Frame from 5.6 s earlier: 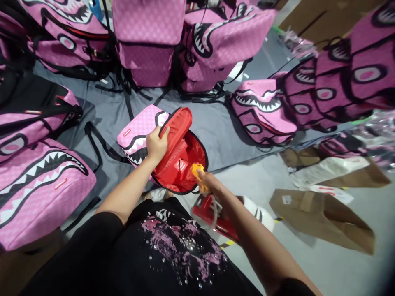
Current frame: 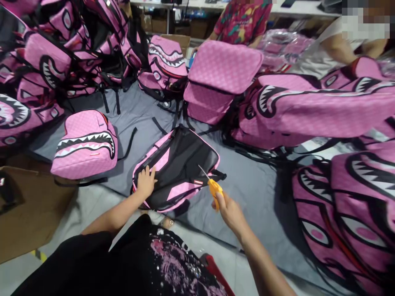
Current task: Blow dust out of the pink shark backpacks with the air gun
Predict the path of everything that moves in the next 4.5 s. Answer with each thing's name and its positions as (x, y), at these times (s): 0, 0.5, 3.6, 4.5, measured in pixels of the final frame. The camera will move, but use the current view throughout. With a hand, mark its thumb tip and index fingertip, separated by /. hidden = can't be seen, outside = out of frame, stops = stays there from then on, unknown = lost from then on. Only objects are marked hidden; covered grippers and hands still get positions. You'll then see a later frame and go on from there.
orange air gun: (214, 188) (210, 166) (193, 231) (165, 269)
left hand: (155, 180)/(155, 167) (143, 177)/(153, 182) (148, 172)/(161, 180) (151, 172)/(163, 182)
right hand: (217, 192)/(214, 201) (208, 168)/(211, 178) (191, 238)/(198, 236) (161, 277)/(165, 275)

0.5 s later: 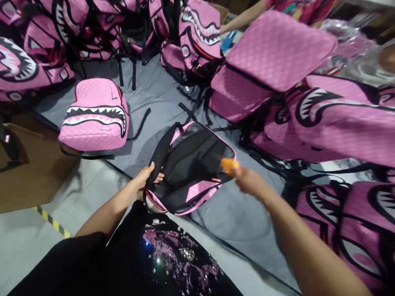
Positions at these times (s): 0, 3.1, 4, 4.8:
orange air gun: (229, 166) (192, 222) (160, 249) (163, 232)
left hand: (153, 162)/(162, 169) (159, 158)/(171, 168) (163, 159)/(172, 171) (163, 201)/(175, 190)
right hand: (228, 168)/(226, 178) (188, 228)/(195, 227) (156, 255)/(160, 254) (159, 237)/(162, 241)

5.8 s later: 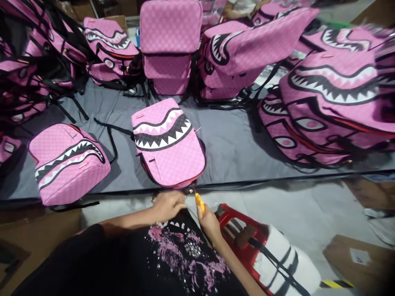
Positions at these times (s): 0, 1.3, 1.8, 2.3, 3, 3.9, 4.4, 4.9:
orange air gun: (199, 203) hidden hidden (205, 184) (194, 170) (205, 156) (212, 148) hidden
pink shark backpack: (168, 144) (183, 137) (176, 141) (172, 145) (188, 141) (179, 138) (180, 143) (175, 141)
left hand: (184, 199)/(183, 183) (183, 135)/(181, 138) (157, 130)/(155, 142) (169, 131)/(167, 140) (188, 126)/(182, 132) (205, 189)/(205, 187) (189, 187)/(190, 186) (179, 152)/(177, 139)

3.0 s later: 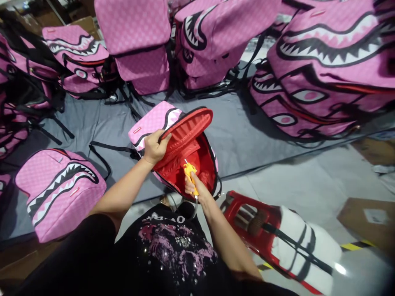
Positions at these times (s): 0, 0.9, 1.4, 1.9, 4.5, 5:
orange air gun: (190, 173) (199, 157) (204, 147) hidden hidden hidden
pink shark backpack: (175, 148) (168, 142) (171, 144) (161, 150) outside outside
left hand: (170, 133)/(167, 139) (205, 193)/(204, 190) (189, 190)/(190, 188) (167, 162)/(162, 148) (300, 72)/(263, 72) (84, 215)/(67, 206)

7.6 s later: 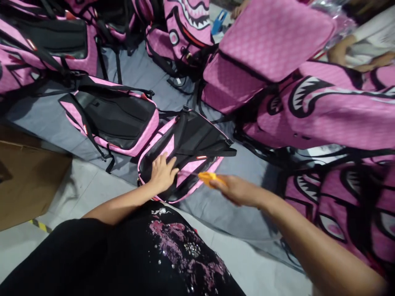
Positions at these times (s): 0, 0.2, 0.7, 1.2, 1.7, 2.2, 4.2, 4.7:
orange air gun: (209, 178) (237, 175) (228, 186) (188, 219) (187, 201) (192, 215) (166, 220) (179, 234)
pink shark backpack: (184, 155) (185, 155) (191, 158) (191, 161) (193, 156) (191, 155) (195, 150) (199, 161)
left hand: (179, 172)/(177, 160) (184, 187)/(187, 172) (188, 184)/(195, 172) (151, 155)/(156, 158) (154, 148)/(166, 159) (156, 147)/(172, 159) (179, 185)/(189, 180) (182, 225)/(181, 222)
right hand: (215, 168)/(217, 173) (235, 178)/(235, 183) (235, 183)/(238, 185) (187, 222)/(193, 218) (183, 205)/(192, 201) (187, 225)/(192, 222) (167, 223)/(169, 220) (176, 237)/(178, 228)

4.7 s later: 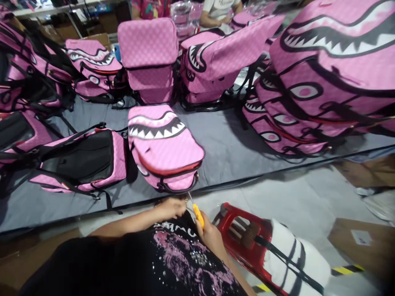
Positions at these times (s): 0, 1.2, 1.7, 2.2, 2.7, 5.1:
orange air gun: (198, 215) (174, 176) (189, 180) (205, 185) (201, 186) (212, 158)
pink shark backpack: (165, 146) (177, 144) (169, 146) (166, 153) (172, 147) (176, 148)
left hand: (187, 201)/(187, 201) (175, 149)/(172, 149) (157, 142)/(154, 153) (162, 136)/(161, 145) (170, 132)/(165, 140) (197, 198)/(196, 192)
right hand: (196, 218)/(196, 211) (178, 186)/(184, 186) unknown

